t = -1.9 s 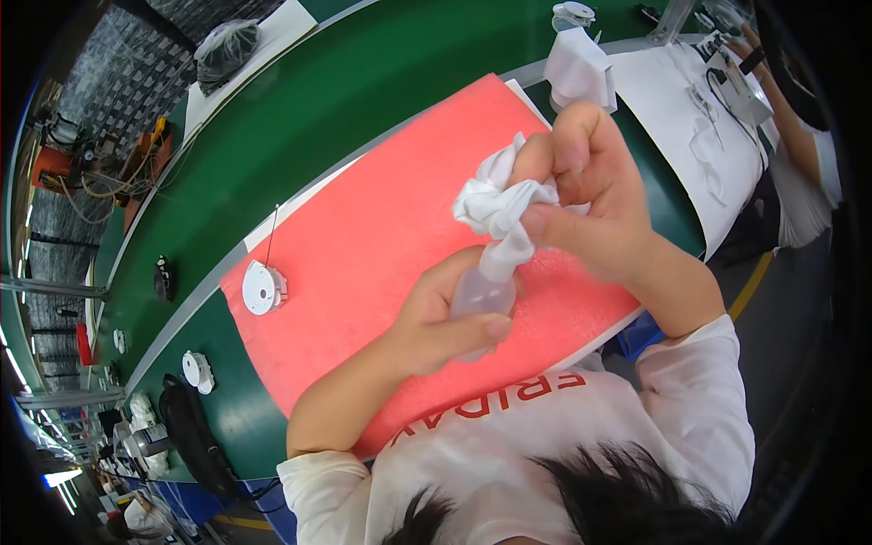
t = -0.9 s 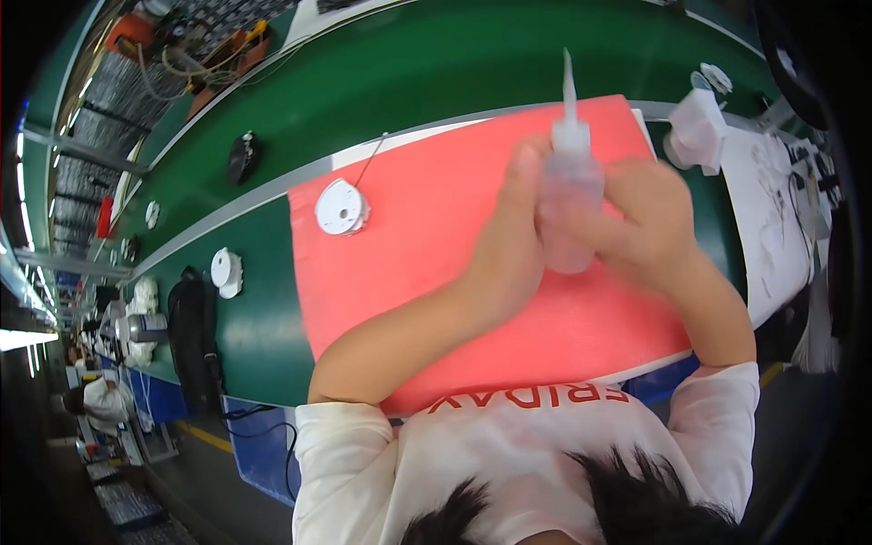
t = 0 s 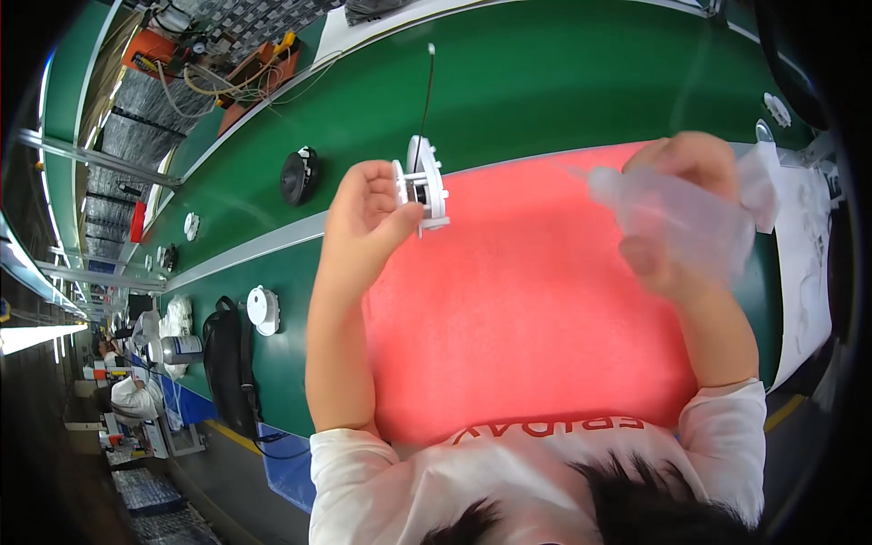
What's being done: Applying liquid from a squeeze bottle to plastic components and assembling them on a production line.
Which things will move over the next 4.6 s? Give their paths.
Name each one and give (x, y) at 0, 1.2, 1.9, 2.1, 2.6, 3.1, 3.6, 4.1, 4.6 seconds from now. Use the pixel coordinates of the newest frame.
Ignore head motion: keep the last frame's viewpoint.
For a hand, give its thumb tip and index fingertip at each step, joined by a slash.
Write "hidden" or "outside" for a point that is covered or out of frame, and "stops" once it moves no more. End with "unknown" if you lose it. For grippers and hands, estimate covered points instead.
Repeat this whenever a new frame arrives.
translucent squeeze bottle: (674, 221) (661, 314) (673, 324) (691, 135) (683, 114) (662, 306) (652, 321) (643, 337) (639, 356)
white plastic component with wire: (422, 187) (515, 236) (490, 221) (476, 210) (494, 220) (515, 240) stops
left hand: (416, 199)/(403, 171) (520, 296)/(489, 218) (507, 281)/(455, 197) (498, 261)/(441, 183) (509, 270)/(458, 190) (520, 297)/(485, 216) (530, 304)/(492, 220) (531, 306)/(490, 219) (526, 306)/(481, 220)
right hand: (607, 235)/(658, 147) (594, 358)/(652, 267) (606, 244)/(613, 197) (647, 124)/(653, 101) (638, 133)/(646, 112) (599, 380)/(640, 258) (579, 364)/(647, 269) (580, 363)/(641, 285) (585, 386)/(635, 319)

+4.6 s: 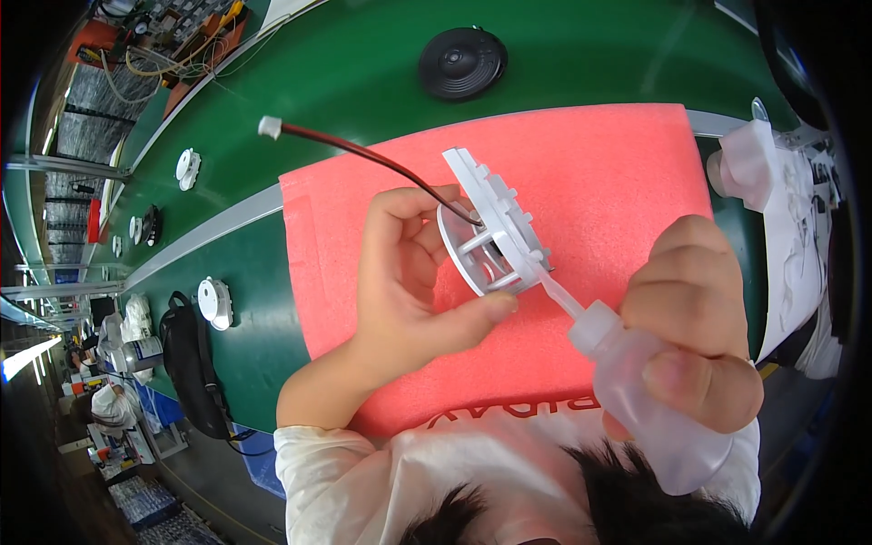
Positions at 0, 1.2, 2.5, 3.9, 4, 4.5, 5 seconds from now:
translucent squeeze bottle: (654, 402) (636, 404) (638, 163) (611, 379) (608, 378) (597, 385) (597, 403)
white plastic component with wire: (492, 228) (485, 239) (349, 88) stops
white plastic component with wire: (188, 168) (188, 168) (188, 168) (418, 240) (424, 244) (429, 250) (413, 250)
left hand: (503, 309)/(446, 204) (396, 198)/(511, 212) (327, 77)/(302, 63) (461, 278)/(453, 226) (460, 285)/(457, 233) (466, 290)/(463, 238) (465, 312)/(431, 223)
right hand: (582, 423)/(661, 369) (591, 416)/(609, 408) (602, 184)/(585, 100) (541, 442)/(594, 350) (539, 437)/(590, 348) (526, 393)/(588, 354) (534, 414)/(592, 378)

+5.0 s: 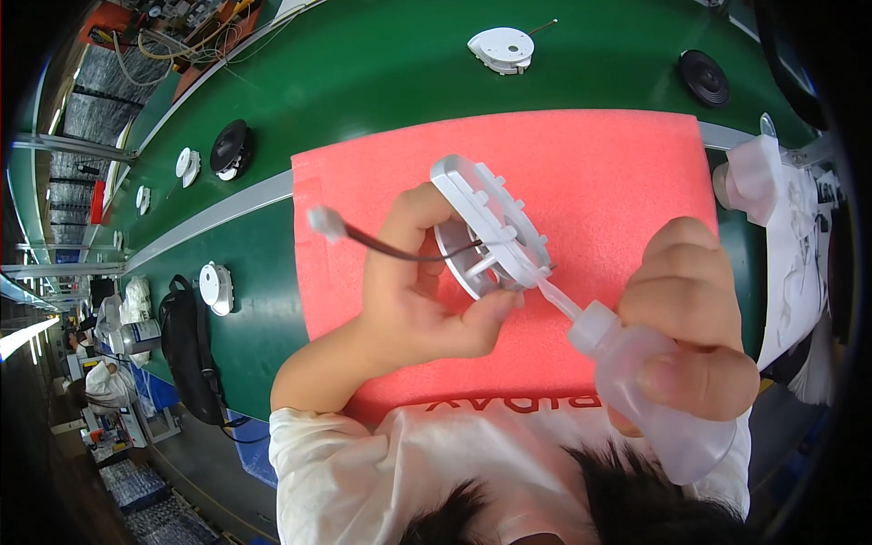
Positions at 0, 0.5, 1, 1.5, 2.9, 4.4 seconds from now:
translucent squeeze bottle: (657, 395) (646, 405) (666, 393) (661, 397) (685, 309) (636, 400)
white plastic component with wire: (489, 228) (479, 236) (486, 241) (460, 235) (486, 33) (492, 39)
white plastic component with wire: (188, 165) (188, 165) (188, 165) (188, 165) (188, 165) (275, 107)
left hand: (508, 305)/(488, 206) (457, 262)/(462, 180) (403, 195)/(503, 208) (369, 176)/(510, 207) (501, 63)/(463, 24) (317, 119)/(272, 80)
right hand: (588, 410)/(659, 368) (588, 451)/(656, 406) (606, 438)/(670, 380) (601, 428)/(665, 391) (624, 337)/(639, 287) (554, 458)/(662, 387)

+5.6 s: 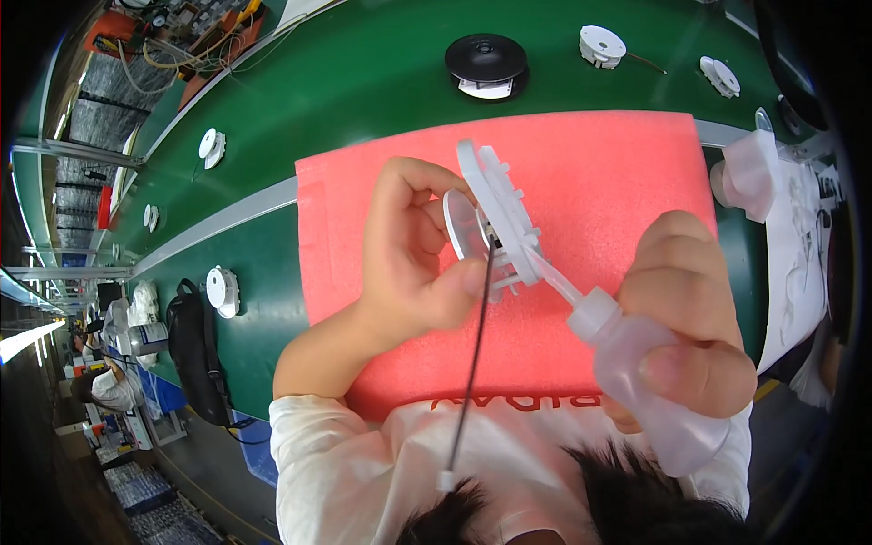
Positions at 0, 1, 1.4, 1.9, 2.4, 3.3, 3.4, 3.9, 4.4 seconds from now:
translucent squeeze bottle: (654, 386) (662, 375) (666, 351) (671, 340) (685, 338) (700, 231) (700, 224) (709, 230) (691, 328)
white plastic component with wire: (490, 218) (502, 202) (510, 206) (497, 200) (490, 193) (496, 44) stops
white plastic component with wire: (211, 147) (211, 147) (211, 147) (211, 147) (211, 147) (211, 147) (211, 147) (354, 14) (475, 150)
left hand: (493, 261)/(451, 182) (431, 161)/(535, 192) (445, 165)/(541, 208) (429, 158)/(545, 187) (431, 157)/(546, 188) (304, 72)/(326, 47) (298, 79)/(332, 55) (340, 64)/(305, 31) (479, 209)/(437, 128)
right hand: (578, 375)/(655, 360) (599, 380)/(666, 373) (617, 349)/(668, 339) (638, 346)/(672, 331) (644, 337)/(688, 323) (635, 265)/(660, 191) (638, 266)/(664, 186) (646, 288)/(688, 183) (631, 388)/(698, 288)

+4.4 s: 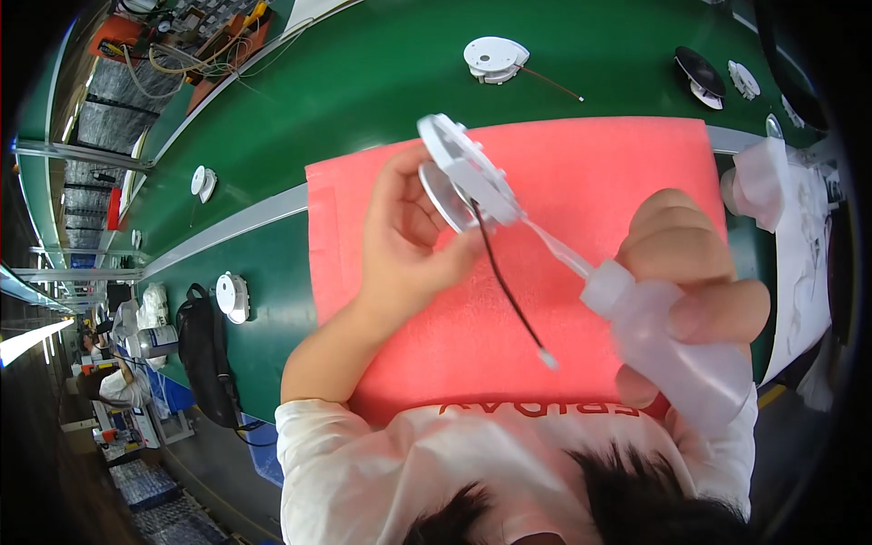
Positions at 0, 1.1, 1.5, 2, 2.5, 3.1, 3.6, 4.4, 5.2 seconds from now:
translucent squeeze bottle: (673, 350) (669, 362) (665, 364) (667, 359) (657, 355) (678, 347) (684, 288) (717, 336) (527, 369)
white plastic component with wire: (466, 173) (523, 217) (529, 217) (520, 220) (503, 224) (445, 175) (415, 82) stops
white plastic component with wire: (203, 183) (203, 183) (203, 183) (203, 183) (203, 183) (203, 183) (247, 148) (362, 83) (426, 231)
left hand: (476, 223)/(436, 143) (524, 248)/(508, 188) (482, 188)/(551, 215) (443, 178)/(563, 240) (449, 187)/(546, 256) (407, 152)/(493, 176) (365, 92)/(361, 64) (395, 124)/(340, 67) (448, 303)/(406, 213)
right hand: (612, 405)/(681, 313) (628, 356)/(659, 345) (628, 369)/(667, 364) (632, 356)/(670, 364) (623, 349)/(659, 361) (625, 380)/(671, 328) (635, 349)/(655, 243) (667, 412)/(730, 294) (479, 383)/(503, 341)

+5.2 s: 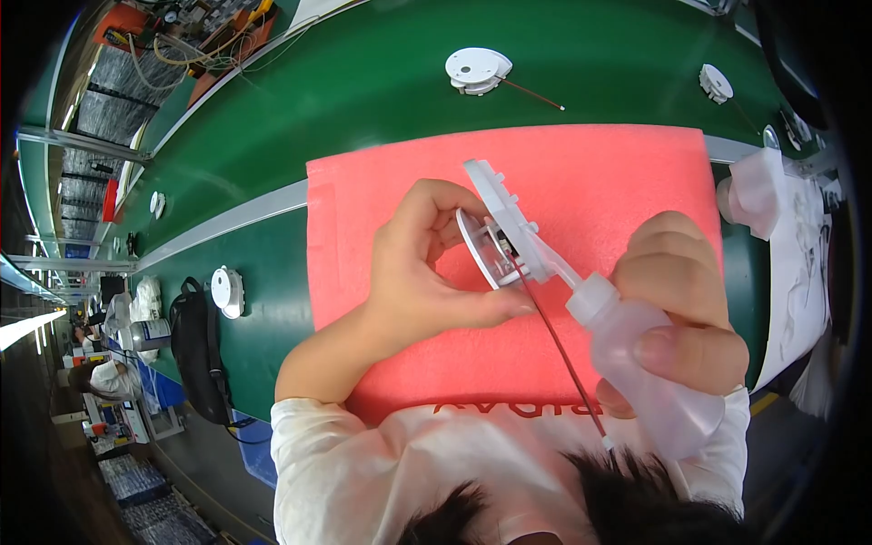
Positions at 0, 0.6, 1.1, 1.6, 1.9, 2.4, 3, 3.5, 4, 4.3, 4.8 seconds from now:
translucent squeeze bottle: (651, 371) (592, 377) (577, 376) (584, 378) (570, 377) (568, 381) (589, 373) (645, 346) (598, 350) (561, 366) (508, 372)
white plastic component with wire: (501, 228) (437, 221) (429, 230) (426, 229) (411, 232) (374, 235) (370, 240) (366, 92) (323, 130) stops
white plastic component with wire: (228, 292) (228, 292) (228, 292) (228, 292) (228, 292) (228, 292) (228, 292) (228, 292) (228, 292) (207, 289) (204, 248)
left hand: (527, 307)/(484, 206) (478, 285)/(445, 203) (414, 192)/(478, 219) (394, 172)/(494, 235) (382, 178)/(487, 245) (355, 195)/(465, 230) (358, 207)/(459, 244) (407, 79)/(364, 79) (203, 291)/(201, 294) (219, 288)/(226, 285) (210, 243)/(226, 235)
right hand: (584, 391)/(645, 343) (560, 364)/(569, 355) (546, 360)/(555, 354) (529, 375)/(562, 362) (540, 364)/(548, 363) (554, 384)/(547, 364) (559, 372)/(566, 366) (605, 386)/(648, 305) (571, 382)/(601, 296) (521, 379)/(561, 312) (466, 391)/(499, 326)

